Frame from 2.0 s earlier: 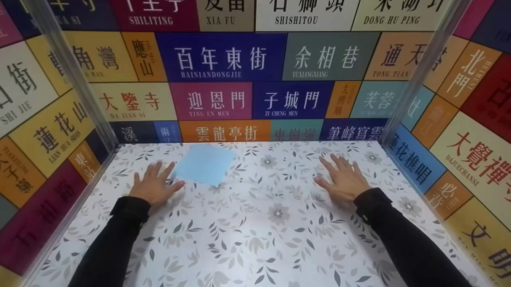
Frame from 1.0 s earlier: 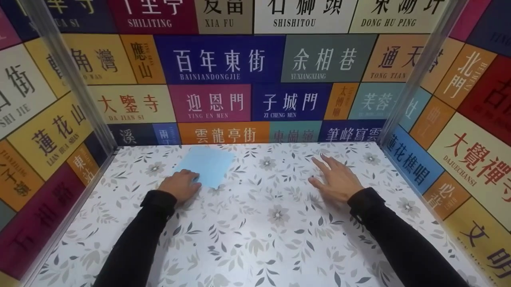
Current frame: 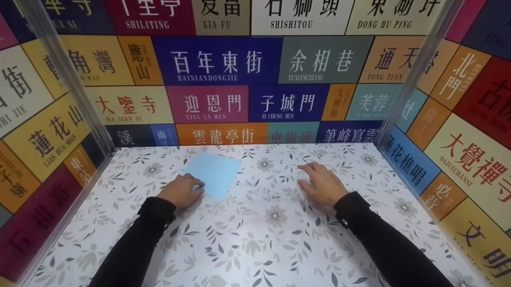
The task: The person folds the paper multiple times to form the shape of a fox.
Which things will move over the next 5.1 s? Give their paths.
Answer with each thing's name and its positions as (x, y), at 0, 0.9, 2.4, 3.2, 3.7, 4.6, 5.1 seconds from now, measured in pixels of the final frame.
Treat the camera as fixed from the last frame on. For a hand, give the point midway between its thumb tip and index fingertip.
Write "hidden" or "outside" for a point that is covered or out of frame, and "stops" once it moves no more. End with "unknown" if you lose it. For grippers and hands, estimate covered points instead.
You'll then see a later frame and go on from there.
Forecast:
light blue square paper: (210, 175) (223, 178) (244, 189) (250, 192) (252, 195) (252, 202) (252, 209)
left hand: (209, 185) (220, 191) (241, 204) (246, 208) (248, 210) (239, 198) (240, 199)
right hand: (304, 170) (293, 172) (270, 196) (270, 205) (272, 210) (275, 217) (276, 226)

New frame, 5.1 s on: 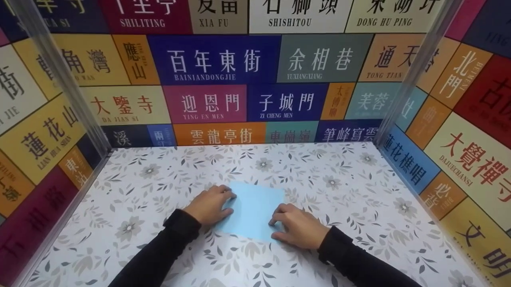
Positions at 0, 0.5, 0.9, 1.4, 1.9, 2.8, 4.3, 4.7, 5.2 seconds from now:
left hand: (239, 200) (240, 202) (239, 203) (240, 201) (237, 188) (239, 184) (244, 184) (250, 189) (254, 194)

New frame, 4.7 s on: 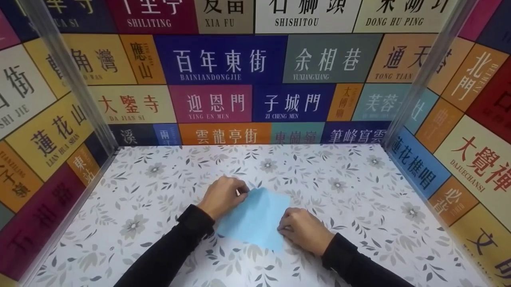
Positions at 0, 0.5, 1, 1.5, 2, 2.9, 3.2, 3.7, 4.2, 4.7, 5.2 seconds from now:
light blue square paper: (255, 218) (258, 220) (262, 222) (268, 223) (272, 219) stops
left hand: (253, 190) (257, 195) (262, 204) (268, 214) (273, 224) (274, 229) (273, 229) stops

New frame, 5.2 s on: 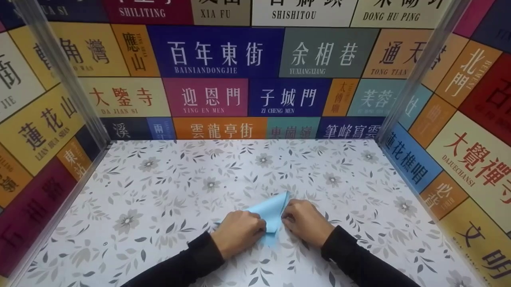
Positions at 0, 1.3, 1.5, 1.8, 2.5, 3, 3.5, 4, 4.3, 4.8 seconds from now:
left hand: (268, 226) (269, 234) (269, 234) (268, 234) (269, 234) (270, 236) stops
right hand: (288, 216) (286, 218) (286, 219) (286, 219) (284, 218) (283, 223) (278, 230) (276, 232) stops

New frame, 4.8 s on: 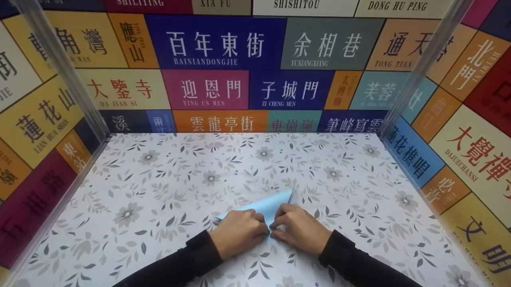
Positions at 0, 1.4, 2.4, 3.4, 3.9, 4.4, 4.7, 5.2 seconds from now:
right hand: (275, 228) (276, 229) (272, 196) (264, 199) (264, 198) (264, 195) stops

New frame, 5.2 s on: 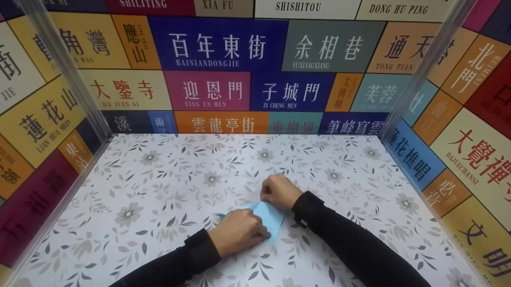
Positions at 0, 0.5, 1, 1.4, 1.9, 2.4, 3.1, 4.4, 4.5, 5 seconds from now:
right hand: (267, 194) (270, 193) (273, 192) (275, 191) (281, 189) (287, 188) (292, 186) (294, 184) (290, 188) (280, 204)

